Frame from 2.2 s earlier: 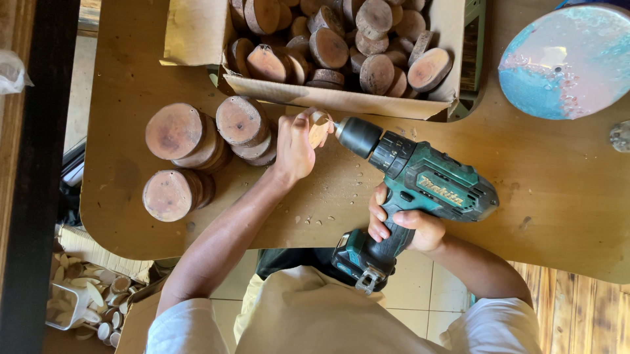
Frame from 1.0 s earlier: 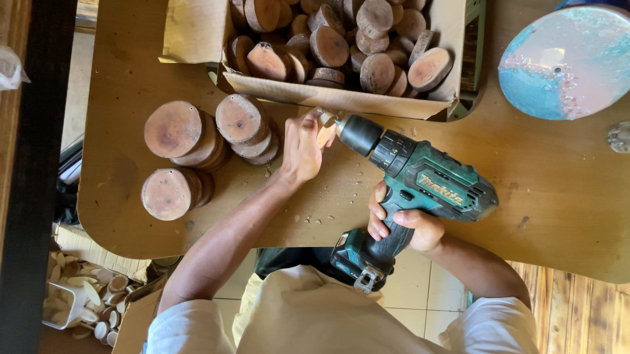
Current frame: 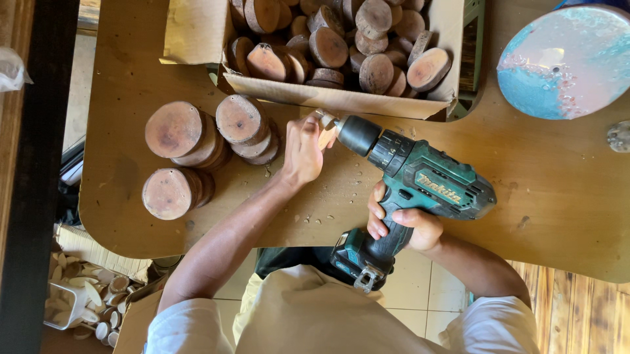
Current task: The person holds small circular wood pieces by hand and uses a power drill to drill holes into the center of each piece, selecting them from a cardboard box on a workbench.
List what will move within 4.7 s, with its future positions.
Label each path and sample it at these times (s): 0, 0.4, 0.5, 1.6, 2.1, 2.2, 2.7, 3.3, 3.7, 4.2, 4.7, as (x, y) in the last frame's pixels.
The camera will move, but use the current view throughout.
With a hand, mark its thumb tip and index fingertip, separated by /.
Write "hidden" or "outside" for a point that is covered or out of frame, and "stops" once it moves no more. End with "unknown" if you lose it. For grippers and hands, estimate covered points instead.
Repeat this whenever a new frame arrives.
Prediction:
teal Makita cordless drill: (416, 181) (416, 180) (416, 180) (416, 180) (416, 181) (416, 181) (416, 181) (416, 180) (419, 179) (431, 168) (413, 158)
small pale wood disc: (326, 133) (324, 131) (324, 131) (325, 131) (323, 129) (323, 129) (329, 132) (323, 128) (314, 120) (318, 128) (329, 131)
left hand: (314, 118)/(330, 140) (313, 117)/(329, 139) (312, 116)/(328, 138) (314, 118)/(330, 140) (311, 112)/(335, 129) (313, 112)/(332, 134) (317, 114)/(330, 140) (312, 113)/(333, 134) (303, 104)/(329, 117) (308, 109)/(326, 105) (330, 119)/(336, 124)
right hand: (397, 220)/(378, 199) (396, 219)/(378, 198) (396, 219)/(378, 198) (395, 219)/(378, 198) (396, 219)/(378, 198) (396, 219)/(378, 198) (396, 217)/(378, 197) (396, 217)/(378, 197) (400, 217)/(382, 195) (414, 202)/(389, 165) (405, 189)/(377, 163)

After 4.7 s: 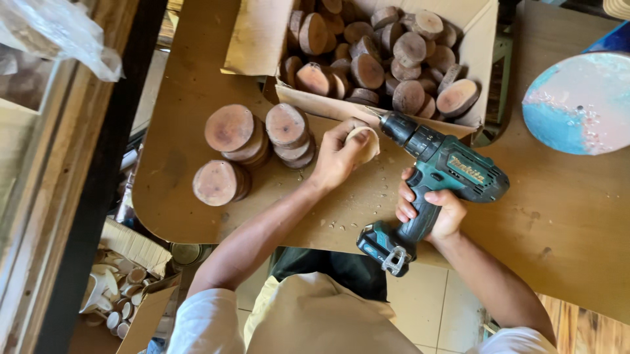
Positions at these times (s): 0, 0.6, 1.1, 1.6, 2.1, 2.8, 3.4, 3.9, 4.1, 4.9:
teal Makita cordless drill: (439, 174) (433, 168) (433, 165) (431, 164) (430, 164) (428, 169) (426, 173) (424, 169) stops
small pale wood disc: (363, 144) (329, 176) (227, 120) (233, 126) stops
left hand: (367, 132)/(371, 137) (333, 199)/(331, 153) (223, 141)/(218, 94) (219, 129)/(222, 101) (227, 145)/(215, 103) (244, 143)/(227, 97) (412, 113)/(396, 80) (427, 72)/(415, 23) (421, 69)/(407, 27) (442, 46)/(420, 12)
right hand: (430, 203)/(405, 176) (430, 196)/(404, 173) (429, 195)/(405, 172) (428, 193)/(404, 171) (427, 194)/(404, 172) (426, 192)/(398, 167) (423, 186)/(394, 173) (418, 184)/(392, 171) stops

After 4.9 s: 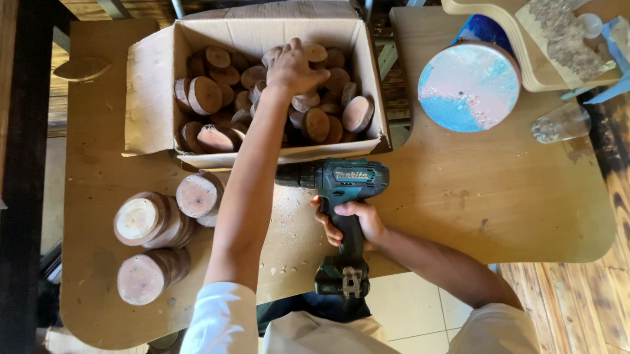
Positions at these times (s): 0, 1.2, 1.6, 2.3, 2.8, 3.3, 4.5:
teal Makita cordless drill: (342, 194) (342, 195) (344, 194) (344, 194) (346, 194) (344, 198) (358, 209)
light tan wood disc: (314, 53) (334, 43) (322, 34) (320, 44) (330, 105) (289, 191) (254, 187)
left hand: (329, 74)/(300, 49) (329, 44)/(337, 30) (302, 31)/(330, 19) (301, 29)/(335, 28) (303, 92)/(356, 74) (263, 186)/(306, 157) (236, 186)/(260, 156)
right hand: (339, 211)/(314, 206) (338, 214)/(313, 208) (339, 215)/(314, 209) (339, 213)/(314, 208) (336, 213)/(314, 207) (334, 213)/(314, 211) (355, 245)/(327, 220)

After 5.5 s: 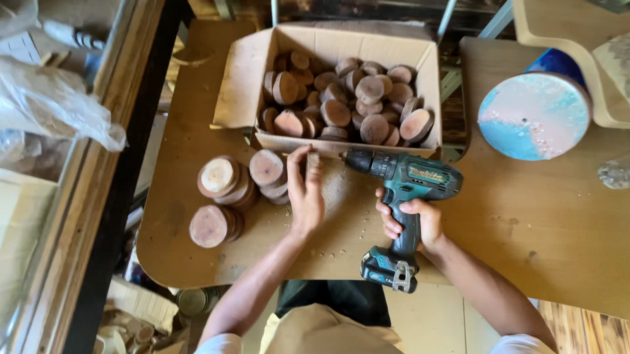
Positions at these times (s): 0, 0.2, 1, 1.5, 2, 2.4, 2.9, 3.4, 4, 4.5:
teal Makita cordless drill: (405, 188) (400, 190) (391, 191) stops
light tan wood disc: (312, 167) (359, 123) (388, 77) (382, 80) stops
brown wood disc with dark center: (285, 88) (285, 88) (285, 88) (285, 88) (285, 88) (287, 92) (288, 35) (317, 32) (305, 58) (305, 59)
left hand: (317, 165)/(312, 144) (375, 133)/(359, 100) (397, 91)/(382, 65) (399, 100)/(379, 66) (287, 98)/(288, 72) (263, 93)/(279, 77) (277, 62)/(283, 18) (298, 31)/(338, 4) (304, 40)/(321, 45) (307, 43)/(321, 43)
right hand: (404, 210)/(377, 193) (397, 209)/(370, 196) (391, 209)/(364, 203) stops

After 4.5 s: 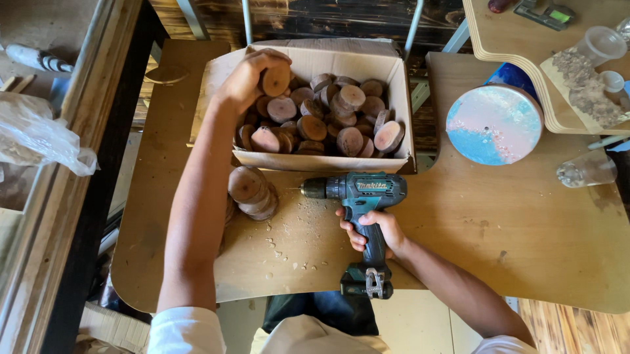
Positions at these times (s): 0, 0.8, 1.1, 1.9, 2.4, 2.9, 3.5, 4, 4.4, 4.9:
teal Makita cordless drill: (364, 203) (364, 202) (364, 202) (363, 201) (362, 200) (362, 200) (363, 203) (365, 203) (384, 204) (394, 219)
brown wood disc with dark center: (276, 79) (267, 108) (271, 100) (265, 88) (273, 91) (272, 90) (298, 74) (318, 133) (299, 177) (301, 181)
pinkish teardrop-shaped wood slice: (265, 141) (271, 137) (276, 131) (270, 142) stops
left hand: (276, 63)/(290, 63) (270, 135)/(276, 115) (277, 124)/(285, 106) (279, 99)/(274, 90) (283, 100)/(274, 96) (284, 99)/(275, 95) (282, 34)/(319, 61) (305, 103)/(339, 115) (282, 154)/(311, 153) (286, 163)/(307, 158)
right hand: (363, 221)/(338, 216) (362, 220)/(337, 211) (362, 221)/(337, 212) (362, 219)/(337, 213) (361, 218)/(337, 212) (361, 219)/(337, 211) (362, 222)/(337, 216) (362, 224)/(339, 215) (378, 230)/(357, 213) (382, 250)/(360, 227)

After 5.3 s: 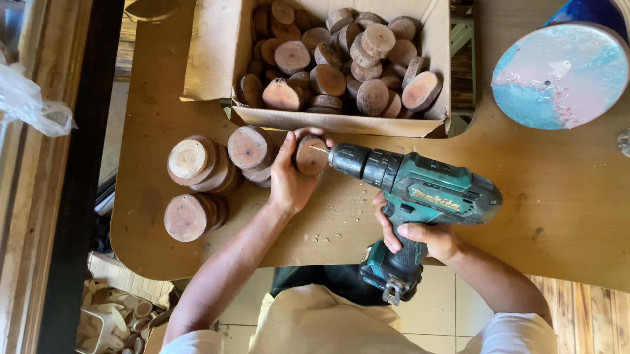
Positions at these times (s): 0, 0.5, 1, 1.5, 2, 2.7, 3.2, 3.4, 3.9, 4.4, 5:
left hand: (292, 133)/(321, 129) (297, 138)/(322, 134) (296, 141)/(320, 132) (297, 141)/(321, 133) (295, 143)/(316, 132) (298, 146)/(314, 133) (299, 147)/(316, 135) (298, 149)/(317, 136) (298, 141)/(325, 132) (303, 148)/(324, 139) (301, 149)/(324, 139)

